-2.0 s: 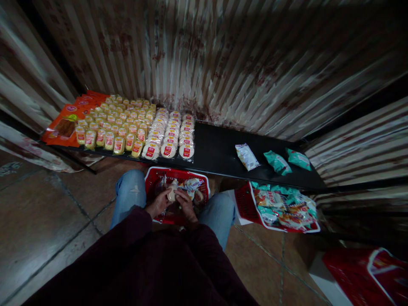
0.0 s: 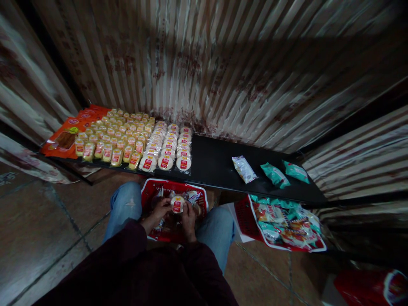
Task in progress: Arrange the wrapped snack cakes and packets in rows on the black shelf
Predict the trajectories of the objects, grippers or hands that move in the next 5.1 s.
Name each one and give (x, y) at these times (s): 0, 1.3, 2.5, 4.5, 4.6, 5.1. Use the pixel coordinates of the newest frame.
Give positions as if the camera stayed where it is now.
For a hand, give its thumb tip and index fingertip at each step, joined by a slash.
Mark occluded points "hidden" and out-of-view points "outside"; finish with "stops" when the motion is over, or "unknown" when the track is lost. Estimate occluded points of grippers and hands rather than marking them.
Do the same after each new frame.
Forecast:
round white wrapped cake with red label: (177, 204) (195, 184) (207, 150) (199, 135) stops
left hand: (175, 207)/(173, 203) (189, 185)/(187, 181) (202, 156)/(204, 151) (202, 137)/(203, 138) (202, 137)/(203, 138) (203, 142)/(204, 143)
right hand: (184, 204)/(182, 200) (203, 185)/(202, 181) (211, 152)/(211, 151) (203, 139)/(204, 136) (203, 139)/(203, 136) (203, 144)/(204, 140)

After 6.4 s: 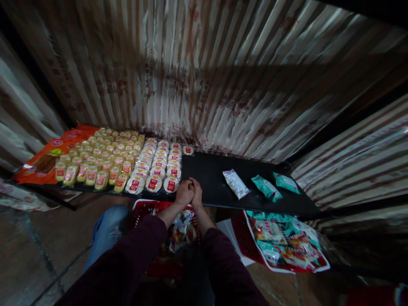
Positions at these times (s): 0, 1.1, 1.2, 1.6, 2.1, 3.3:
left hand: (189, 186)/(194, 184) (166, 187)/(163, 174) (167, 186)/(165, 173) (169, 182)/(167, 171) (170, 172)/(167, 162) (170, 167)/(166, 158)
right hand: (191, 185)/(189, 178) (179, 171)/(182, 167) (181, 168)/(184, 165) (179, 165)/(181, 162) (183, 157)/(184, 155) (182, 151)/(182, 150)

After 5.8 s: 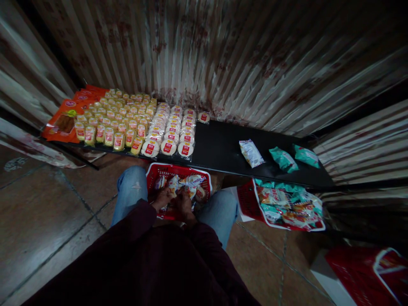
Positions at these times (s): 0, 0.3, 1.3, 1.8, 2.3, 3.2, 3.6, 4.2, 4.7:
round white wrapped cake with red label: (173, 193) (173, 193) (182, 188) (182, 188) (181, 185) (176, 188) (177, 189) (182, 187) (186, 188)
left hand: (170, 197)/(172, 195) (170, 191)/(170, 190) (175, 191)/(174, 190) (176, 189)/(175, 186) (181, 188)/(181, 185) (172, 183)/(178, 184) (175, 183)/(180, 187) (180, 191)/(180, 187) (183, 193)/(180, 188)

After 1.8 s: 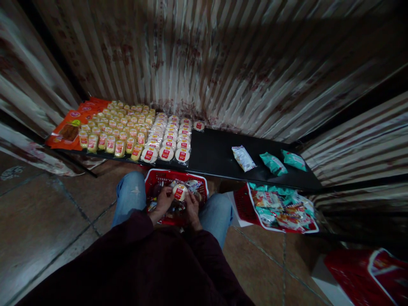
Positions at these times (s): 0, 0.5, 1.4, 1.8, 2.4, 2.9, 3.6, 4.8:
round white wrapped cake with red label: (180, 192) (179, 189) (174, 192) (175, 193) (180, 191) (183, 192) (192, 186) (206, 158)
left hand: (174, 194)/(173, 191) (179, 192)/(178, 189) (170, 188)/(176, 188) (173, 188)/(178, 192) (178, 195)/(177, 192) (180, 197)/(178, 192) (184, 192)/(184, 186) (196, 163)/(200, 156)
right hand: (187, 194)/(185, 190) (182, 193)/(182, 188) (181, 197)/(180, 192) (181, 199)/(178, 194) (178, 198)/(179, 193) (189, 196)/(187, 192) (198, 191)/(194, 188) (211, 161)/(211, 158)

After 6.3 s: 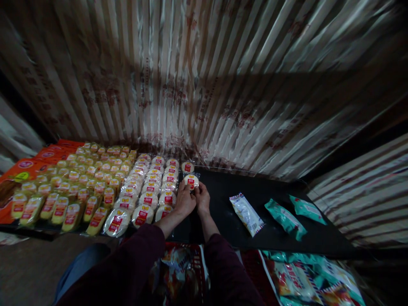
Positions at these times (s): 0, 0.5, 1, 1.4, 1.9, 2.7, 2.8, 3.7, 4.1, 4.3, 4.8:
round white wrapped cake with red label: (191, 182) (189, 176) stops
left hand: (190, 196)/(193, 185) (189, 189)/(192, 179) (191, 183)/(194, 179) (191, 183)/(193, 177) (191, 185)/(190, 176) (192, 188)/(194, 178) (193, 192)/(193, 183) (187, 234)/(191, 222) (177, 259)/(186, 243) (163, 296)/(174, 278) unknown
right hand: (197, 187)/(196, 183) (194, 179)/(194, 176) (194, 176)/(194, 174) (193, 175)/(196, 172) (193, 171)/(195, 166) (195, 178)/(198, 173) (197, 182)/(197, 177) (191, 221)/(185, 213) (186, 247)/(178, 236) (176, 278)/(167, 268) outside

